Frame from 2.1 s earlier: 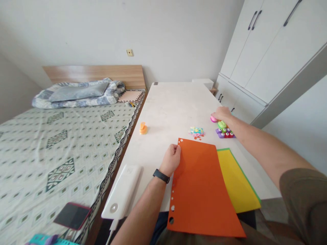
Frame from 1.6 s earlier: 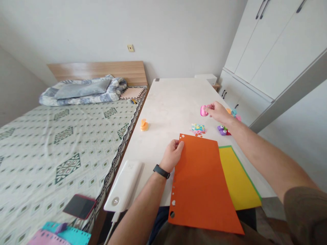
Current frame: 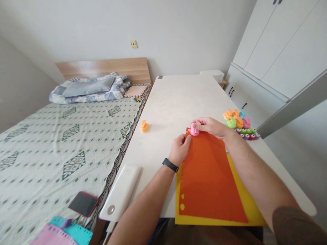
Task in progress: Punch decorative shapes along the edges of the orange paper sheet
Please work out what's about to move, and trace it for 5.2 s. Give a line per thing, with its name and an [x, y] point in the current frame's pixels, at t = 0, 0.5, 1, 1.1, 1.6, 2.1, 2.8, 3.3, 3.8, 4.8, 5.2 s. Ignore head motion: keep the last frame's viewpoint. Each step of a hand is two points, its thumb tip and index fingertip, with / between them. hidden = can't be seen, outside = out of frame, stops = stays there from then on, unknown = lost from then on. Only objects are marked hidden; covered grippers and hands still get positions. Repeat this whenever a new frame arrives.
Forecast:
orange paper sheet: [208, 176] [206, 176] [206, 176] [206, 176] [206, 177] [208, 177] [207, 178] [207, 178] [208, 178] [210, 184] [210, 185]
pink craft punch: [195, 129] [194, 130] [194, 130] [195, 131] [195, 130] [195, 131] [195, 132] [200, 123] [200, 122] [199, 124] [198, 124]
left hand: [192, 136]/[191, 142] [191, 136]/[190, 142] [191, 135]/[190, 139] [191, 135]/[190, 139] [190, 135]/[189, 139] [191, 136]/[190, 140] [192, 137]/[190, 141] [192, 137]/[190, 141] [192, 137]/[190, 141] [207, 155]/[204, 159] [206, 155]/[204, 159]
right hand: [194, 127]/[192, 128] [196, 127]/[193, 129] [196, 127]/[193, 127] [195, 126]/[193, 127] [193, 126]/[193, 126] [193, 127]/[193, 126] [194, 126]/[193, 128] [201, 117]/[201, 124] [201, 115]/[201, 121] [196, 125]/[198, 120] [195, 121]/[197, 120]

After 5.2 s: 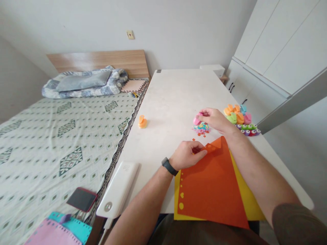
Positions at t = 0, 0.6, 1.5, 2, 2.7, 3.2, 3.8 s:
orange paper sheet: [210, 181] [210, 182] [210, 182] [209, 181] [209, 182] [208, 185] [206, 187]
pink craft punch: [198, 120] [196, 120] [197, 116] [201, 111] [196, 117] [189, 122] [195, 121]
left hand: [206, 152]/[204, 155] [211, 160]/[209, 164] [208, 151]/[204, 154] stops
right hand: [195, 116]/[197, 116] [194, 115]/[196, 117] [202, 107]/[201, 113] [205, 106]/[201, 113] [200, 110]/[199, 115] [196, 115]/[197, 120] [197, 113]/[195, 120]

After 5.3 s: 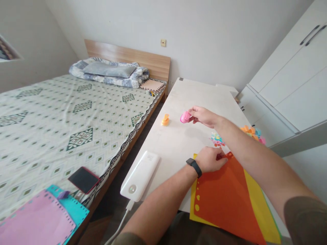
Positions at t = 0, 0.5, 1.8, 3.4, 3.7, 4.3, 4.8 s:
orange paper sheet: [226, 193] [224, 194] [225, 194] [228, 186] [230, 186] [231, 188] [232, 188]
pink craft punch: [185, 117] [172, 122] stops
orange craft punch: [245, 129] [245, 129] [245, 129] [240, 121] [236, 136] [235, 141] [232, 145]
left hand: [227, 160]/[224, 162] [223, 160]/[223, 161] [225, 159]/[223, 161] [221, 148]/[217, 152] [221, 148]/[217, 150] stops
right hand: [187, 111]/[189, 115] [171, 118]/[173, 119] [177, 111]/[180, 113] [241, 118]/[246, 119] [242, 135]/[242, 133] [241, 140]/[234, 135] [236, 144]/[229, 139]

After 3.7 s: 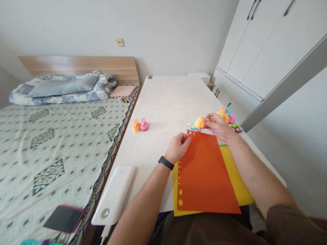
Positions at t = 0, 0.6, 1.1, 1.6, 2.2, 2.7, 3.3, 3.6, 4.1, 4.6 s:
orange craft punch: [201, 123] [204, 127] [201, 133] [201, 133] [201, 133] [202, 134] [203, 127] [205, 125] stops
left hand: [192, 139]/[190, 142] [193, 138]/[191, 141] [193, 137]/[190, 140] [193, 138]/[191, 141] [193, 137]/[190, 140] [193, 138]/[191, 141] [192, 138]/[190, 141] [191, 138]/[190, 141] [192, 139]/[190, 143] [200, 147]/[197, 151]
right hand: [205, 121]/[207, 119] [206, 126]/[202, 122] [203, 131]/[198, 127] [202, 132]/[199, 129] [202, 131]/[199, 128] [201, 130]/[200, 128] [206, 124]/[203, 123] [208, 121]/[206, 120] [208, 120]/[206, 120] [204, 124]/[207, 118]

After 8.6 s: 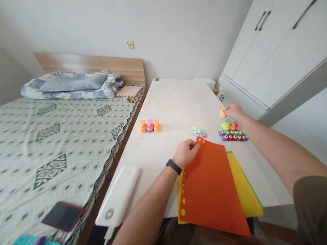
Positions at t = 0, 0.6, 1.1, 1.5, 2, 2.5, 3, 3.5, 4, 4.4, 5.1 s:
orange craft punch: [223, 114] [216, 128] [219, 133] [217, 137] [217, 139] [216, 139] [217, 139] [217, 139] [216, 140] [216, 139] [218, 130]
right hand: [223, 112]/[225, 110] [215, 127]/[214, 122] [215, 133]/[211, 129] [212, 138]/[209, 134] [212, 139]/[209, 136] [212, 140]/[209, 136] [212, 140]/[209, 136] [212, 139]/[209, 136] [211, 139]/[209, 136] [211, 139]/[208, 135] [218, 127]/[215, 128]

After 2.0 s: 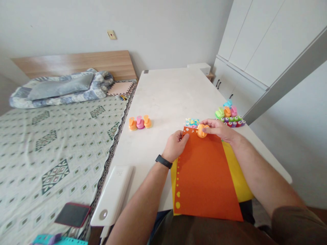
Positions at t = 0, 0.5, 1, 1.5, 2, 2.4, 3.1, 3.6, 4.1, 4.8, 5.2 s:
orange paper sheet: [204, 174] [204, 173] [204, 174] [203, 173] [203, 174] [203, 173] [203, 174] [203, 177] [202, 180] [201, 182] [200, 184]
orange craft punch: [202, 131] [202, 131] [203, 131] [202, 131] [202, 132] [202, 130] [205, 120] [192, 116] [186, 110] [174, 116] [163, 119]
left hand: [189, 134]/[188, 138] [190, 136]/[188, 140] [190, 136]/[188, 140] [190, 136]/[187, 140] [190, 136]/[187, 140] [190, 136]/[187, 140] [189, 136]/[185, 141] [188, 136]/[183, 142] [189, 138]/[185, 143] [194, 143]/[189, 149] [193, 142]/[187, 148]
right hand: [202, 130]/[200, 127] [202, 130]/[200, 127] [203, 130]/[200, 127] [202, 130]/[200, 126] [201, 130]/[201, 126] [201, 130]/[200, 126] [209, 116]/[207, 117] [194, 110]/[192, 112] [183, 111]/[187, 106] [171, 110]/[177, 110] [162, 113]/[164, 116]

